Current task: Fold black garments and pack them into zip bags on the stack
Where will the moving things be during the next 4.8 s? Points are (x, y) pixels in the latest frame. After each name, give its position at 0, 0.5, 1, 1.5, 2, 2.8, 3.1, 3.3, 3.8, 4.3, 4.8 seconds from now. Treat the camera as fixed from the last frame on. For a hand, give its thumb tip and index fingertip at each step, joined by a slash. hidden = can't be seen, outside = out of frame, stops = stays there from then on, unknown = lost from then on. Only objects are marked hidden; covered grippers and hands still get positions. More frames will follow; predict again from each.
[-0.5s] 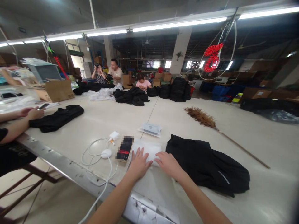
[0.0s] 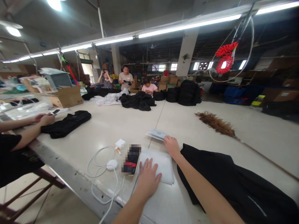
frosted zip bag: (158, 135) (199, 197) (220, 219) (216, 217) outside (214, 213) (212, 218) (212, 217) (216, 223) (209, 220) (209, 214)
black garment with white logo: hidden (201, 200) outside (220, 223) outside (217, 218) (215, 223) (215, 217) (219, 218) outside (212, 216)
left hand: (160, 174)/(158, 166) (161, 174)/(161, 170) (202, 194)/(194, 179) (203, 196)/(204, 198) (202, 198)/(206, 200) (193, 184)/(195, 185) (195, 191)/(198, 188) (202, 201)/(198, 190) outside/(207, 206) outside/(213, 209) outside/(208, 205)
right hand: (166, 141)/(165, 141) (218, 182)/(216, 182) (246, 206)/(241, 206) (231, 203)/(227, 196) (200, 196)/(202, 201) (255, 219)/(251, 221) (234, 219)/(225, 217) (235, 221)/(222, 216) (233, 216)/outside outside outside/(210, 210)

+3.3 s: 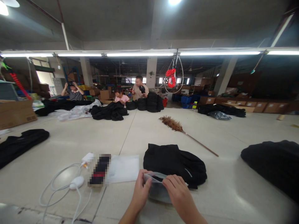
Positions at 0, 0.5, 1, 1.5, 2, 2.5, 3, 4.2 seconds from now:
frosted zip bag: (158, 189) (162, 193) (157, 193) (158, 190) (160, 180) (141, 160) (127, 164) (124, 166)
black garment with white logo: (158, 187) (163, 187) (163, 192) (160, 189) (165, 170) (181, 139) (170, 161) (169, 162)
left hand: (151, 179)/(151, 174) (158, 199)/(157, 183) (160, 202)/(160, 183) (159, 205)/(158, 182) (154, 184)/(154, 189) (134, 167)/(134, 169) (115, 170)/(109, 159) (137, 171)/(137, 168)
right hand: (167, 182)/(162, 184) (168, 181)/(167, 188) (168, 198)/(163, 191) (163, 199)/(160, 185) (165, 174)/(163, 167) (179, 143)/(184, 139) (170, 168)/(167, 159) (170, 168)/(166, 159)

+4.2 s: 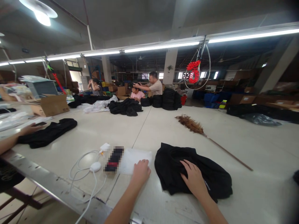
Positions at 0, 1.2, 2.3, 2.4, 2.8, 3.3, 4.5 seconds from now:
left hand: (148, 167)/(148, 164) (143, 165)/(142, 161) stops

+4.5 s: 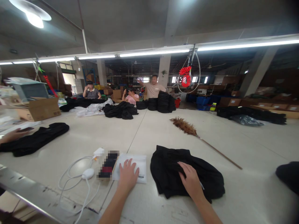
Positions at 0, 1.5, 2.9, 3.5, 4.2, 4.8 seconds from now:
black garment with white logo: (181, 168) (176, 180) (172, 171) (171, 169) (184, 172) (183, 174)
left hand: (137, 169)/(137, 165) (164, 171)/(162, 169) (164, 170)/(163, 170) (165, 148)/(161, 148) (162, 169)/(163, 169) (169, 151)/(165, 145)
right hand: (182, 171)/(178, 163) (190, 173)/(185, 165) (176, 176)/(179, 164) (197, 175)/(196, 165) (204, 152)/(199, 149) (201, 152)/(199, 149)

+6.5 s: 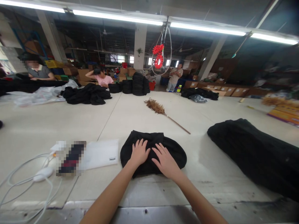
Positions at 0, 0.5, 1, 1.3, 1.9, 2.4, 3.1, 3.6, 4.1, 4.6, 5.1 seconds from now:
frosted zip bag: (100, 154) (100, 154) (100, 154) (100, 154) (101, 153) (106, 181) (145, 175) (143, 175) (146, 174) (131, 179) (101, 171)
black garment with white logo: (153, 152) (149, 143) (148, 139) stops
left hand: (149, 148)/(147, 142) (145, 141)/(141, 134) (144, 146)/(141, 140) (128, 153)/(129, 148) (110, 158)/(110, 151) (101, 153)/(102, 149) (110, 161)/(105, 149) (113, 153)/(110, 143) (138, 153)/(138, 145) (123, 173)/(132, 169) (105, 164)/(105, 161)
right hand: (154, 159)/(153, 149) (149, 143)/(150, 134) (148, 155)/(149, 143) (150, 157)/(150, 146) (115, 166)/(112, 159) (126, 180)/(122, 180) (149, 185)/(149, 173) (147, 178)/(147, 167) (155, 148)/(153, 144) stops

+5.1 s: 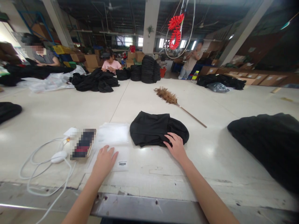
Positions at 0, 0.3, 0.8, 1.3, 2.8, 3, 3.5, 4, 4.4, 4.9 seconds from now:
black garment with white logo: (158, 129) (158, 130) (163, 130) (164, 158) (161, 156) (162, 158) (163, 152) (163, 153) (163, 153) (159, 163)
left hand: (114, 153)/(114, 149) (116, 150)/(112, 145) (145, 138)/(150, 131) (152, 180)/(155, 154) (142, 145)/(143, 143) (144, 146)/(143, 145) (152, 142)/(152, 136) (154, 146)/(150, 138) (150, 146)/(148, 145) (147, 155)/(147, 153)
right hand: (165, 141)/(164, 135) (165, 142)/(164, 135) (177, 135)/(173, 131) (168, 170)/(167, 153) (170, 141)/(169, 142) (168, 144)/(170, 145) (168, 138)/(170, 140) (169, 141)/(172, 144) (172, 144)/(172, 144) (180, 147)/(181, 141)

